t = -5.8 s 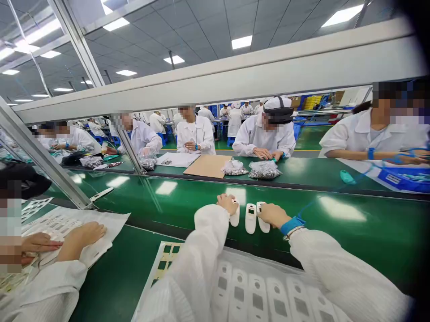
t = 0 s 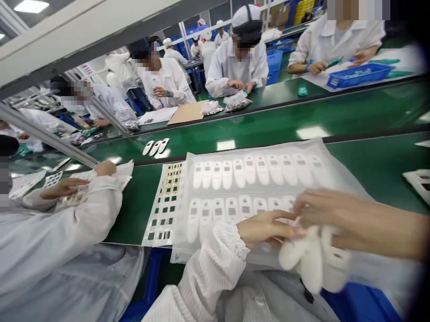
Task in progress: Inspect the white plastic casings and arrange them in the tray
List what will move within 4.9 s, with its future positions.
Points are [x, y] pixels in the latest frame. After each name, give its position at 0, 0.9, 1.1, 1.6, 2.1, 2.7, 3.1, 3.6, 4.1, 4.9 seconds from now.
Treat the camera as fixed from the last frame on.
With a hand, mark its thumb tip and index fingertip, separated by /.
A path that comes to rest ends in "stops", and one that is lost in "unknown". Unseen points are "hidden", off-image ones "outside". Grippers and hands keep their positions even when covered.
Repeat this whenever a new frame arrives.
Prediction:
bunch of four white plastic casings: [314, 255] [238, 202] [242, 197] [242, 191] [247, 188] [243, 191] [241, 189] [236, 193] [241, 196] [247, 194]
left hand: [307, 232]/[299, 218] [227, 195]/[223, 193] [231, 192]/[229, 185] [228, 184]/[232, 173] [234, 186]/[236, 176] [236, 188]/[235, 180] [239, 190]/[238, 184] [229, 188]/[227, 183] [226, 187]/[225, 189] [232, 184]/[229, 183]
right hand: [314, 224]/[295, 233] [250, 203]/[254, 201] [251, 184]/[246, 190] [245, 188]/[240, 180] [248, 185]/[249, 183] [249, 188]/[247, 183] [248, 191]/[247, 184] [254, 175]/[240, 177] [261, 189]/[263, 193] [254, 186]/[254, 194]

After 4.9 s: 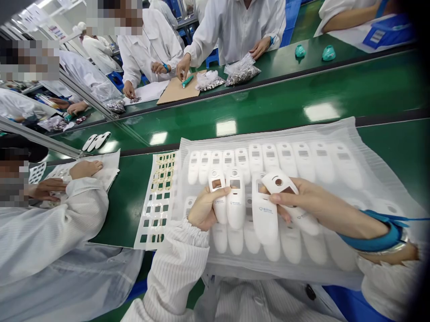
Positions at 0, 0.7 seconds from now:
left hand: [234, 188]/[230, 184] [253, 199]/[245, 187]
right hand: [265, 196]/[264, 203] [258, 202]/[263, 204]

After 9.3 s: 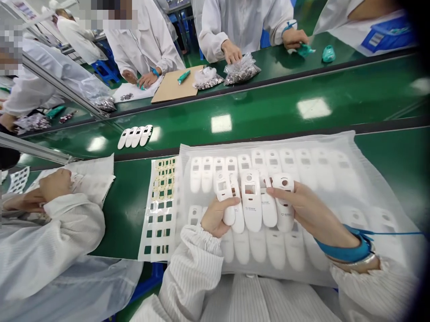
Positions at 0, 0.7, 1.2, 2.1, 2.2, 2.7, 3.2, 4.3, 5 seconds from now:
bunch of three white plastic casings: [251, 200] [246, 198] [218, 192] [218, 192] [218, 192] [218, 192] [244, 200] [247, 200] [250, 203]
pair of white plastic casings: [285, 199] [291, 208] [293, 191] [245, 206] [245, 205] [260, 205] [303, 168] [302, 171] [302, 171]
left hand: [245, 198]/[244, 190] [225, 197]/[220, 188] [205, 192]/[206, 186] [254, 214]/[253, 196] [258, 217]/[256, 201] [267, 223]/[267, 211] [225, 199]/[217, 195] [245, 197]/[233, 188] [238, 191]/[234, 188]
right hand: [267, 187]/[264, 192] [274, 191]/[274, 198] unknown

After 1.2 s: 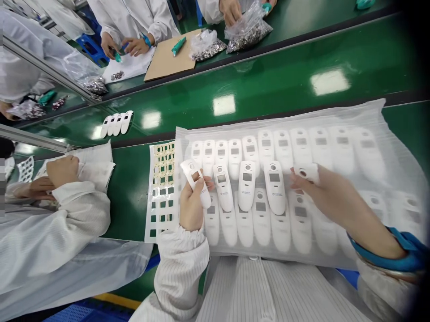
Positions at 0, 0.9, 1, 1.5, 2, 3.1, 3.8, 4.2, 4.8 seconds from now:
bunch of three white plastic casings: [247, 186] [247, 186] [247, 186] [247, 186] [248, 185] [251, 185] [255, 187] [256, 189] [257, 182]
pair of white plastic casings: [306, 175] [251, 193] [250, 192] [268, 192] [320, 148] [318, 152] stops
left hand: [206, 177]/[207, 171] [260, 201]/[259, 181] [264, 205]/[262, 187] [274, 211]/[274, 197] [227, 185]/[219, 181] [249, 182]/[236, 173] [242, 177]/[237, 173] [244, 179]/[241, 170] [257, 193]/[248, 174]

